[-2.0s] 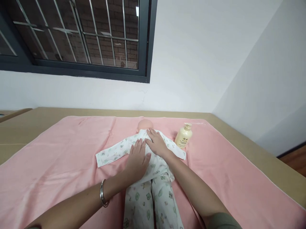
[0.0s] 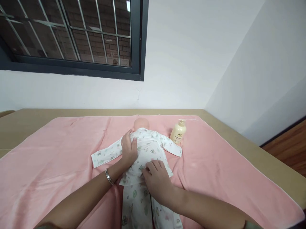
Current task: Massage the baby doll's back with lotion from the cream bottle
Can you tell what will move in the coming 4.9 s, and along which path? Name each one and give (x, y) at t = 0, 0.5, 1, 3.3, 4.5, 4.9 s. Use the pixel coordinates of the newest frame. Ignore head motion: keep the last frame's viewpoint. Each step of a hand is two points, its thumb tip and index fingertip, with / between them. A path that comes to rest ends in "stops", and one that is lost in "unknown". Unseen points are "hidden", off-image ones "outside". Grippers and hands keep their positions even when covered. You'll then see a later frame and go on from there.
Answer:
left hand: (134, 138)/(131, 129) (136, 127)/(132, 117) (150, 112)/(151, 107) (156, 151)/(151, 127) (133, 132)/(131, 124) (133, 132)/(134, 127)
right hand: (147, 171)/(144, 173) (145, 172)/(143, 174) (146, 176)/(142, 177) (164, 139)/(147, 124) (142, 141)/(140, 131) (141, 138)/(142, 129)

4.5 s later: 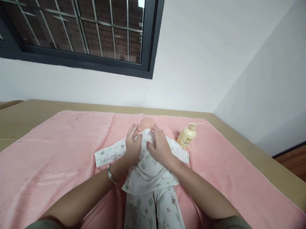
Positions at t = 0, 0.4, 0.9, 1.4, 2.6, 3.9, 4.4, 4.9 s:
left hand: (139, 133)/(138, 124) (140, 134)/(140, 127) (142, 136)/(141, 128) (145, 137)/(144, 129) (146, 143)/(145, 134) (147, 137)/(148, 130) (145, 144)/(146, 136) (146, 147)/(147, 137)
right hand: (148, 143)/(147, 133) (147, 140)/(149, 130) (152, 142)/(150, 134) (158, 146)/(153, 140) (149, 140)/(151, 132) (149, 146)/(149, 135) (150, 142)/(149, 133) (153, 142)/(153, 133)

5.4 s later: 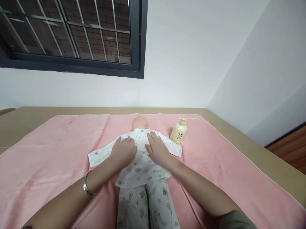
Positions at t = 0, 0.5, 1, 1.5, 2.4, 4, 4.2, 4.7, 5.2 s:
left hand: (135, 145)/(134, 144) (141, 142)/(141, 134) (141, 137)/(142, 131) (139, 135)/(138, 129) (138, 144)/(136, 133) (139, 136)/(139, 130) (157, 122)/(162, 123) (173, 118)/(177, 119) (152, 124)/(161, 126)
right hand: (147, 144)/(147, 134) (143, 133)/(142, 128) (143, 145)/(139, 140) (144, 144)/(142, 135) (150, 136)/(146, 126) (141, 175)/(135, 171) (141, 183)/(132, 178) (180, 125)/(178, 116) (148, 127)/(148, 117)

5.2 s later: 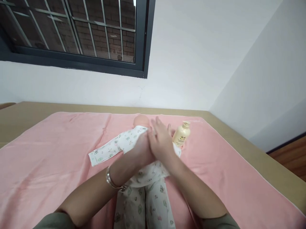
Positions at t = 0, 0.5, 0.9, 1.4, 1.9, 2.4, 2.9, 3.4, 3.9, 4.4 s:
left hand: (155, 127)/(165, 129) (160, 144)/(173, 137) (144, 132)/(152, 118) (150, 133)/(150, 123) (131, 133)/(124, 127) (134, 134)/(128, 126) (136, 136)/(126, 126) (135, 137)/(129, 126) (135, 135)/(132, 127) (136, 135)/(135, 127)
right hand: (151, 130)/(151, 119) (163, 134)/(165, 114) (138, 177)/(150, 143) (168, 120)/(176, 110) (138, 147)/(134, 135) (139, 149)/(132, 141) (144, 146)/(138, 139) (137, 148)/(136, 136) (149, 154)/(142, 150) (139, 138)/(141, 129)

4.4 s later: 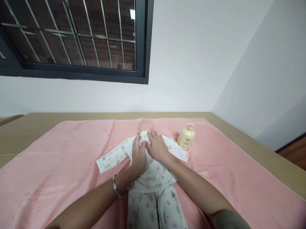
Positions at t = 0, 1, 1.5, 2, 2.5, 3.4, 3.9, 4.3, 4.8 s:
left hand: (142, 140)/(140, 133) (145, 145)/(145, 138) (149, 147)/(147, 136) (150, 147)/(148, 138) (150, 147)/(148, 138) (150, 148)/(148, 138) (144, 149)/(138, 137) (146, 156)/(136, 143) (148, 160)/(143, 150)
right hand: (145, 143)/(146, 134) (148, 142)/(149, 133) (149, 138)/(145, 134) (150, 137)/(149, 130) (154, 138)/(153, 133) (157, 141)/(155, 147) (148, 140)/(149, 131) (145, 143)/(145, 133) (144, 145)/(143, 135)

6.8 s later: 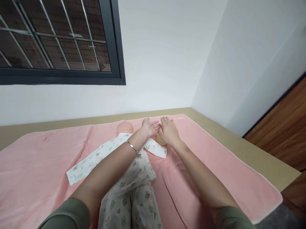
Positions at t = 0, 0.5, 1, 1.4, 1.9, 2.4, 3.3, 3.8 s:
left hand: (150, 118)/(158, 121) (149, 128)/(157, 132) (99, 123)/(122, 118) (102, 123)/(123, 121) (119, 130)/(139, 129) (87, 124)/(91, 118) (126, 158)/(124, 141) (127, 165)/(128, 147)
right hand: (162, 127)/(161, 117) (145, 114)/(149, 109) (98, 151)/(93, 131) (78, 182)/(80, 146) (127, 123)/(126, 111) (122, 133)/(120, 124) (119, 157)/(110, 148) unknown

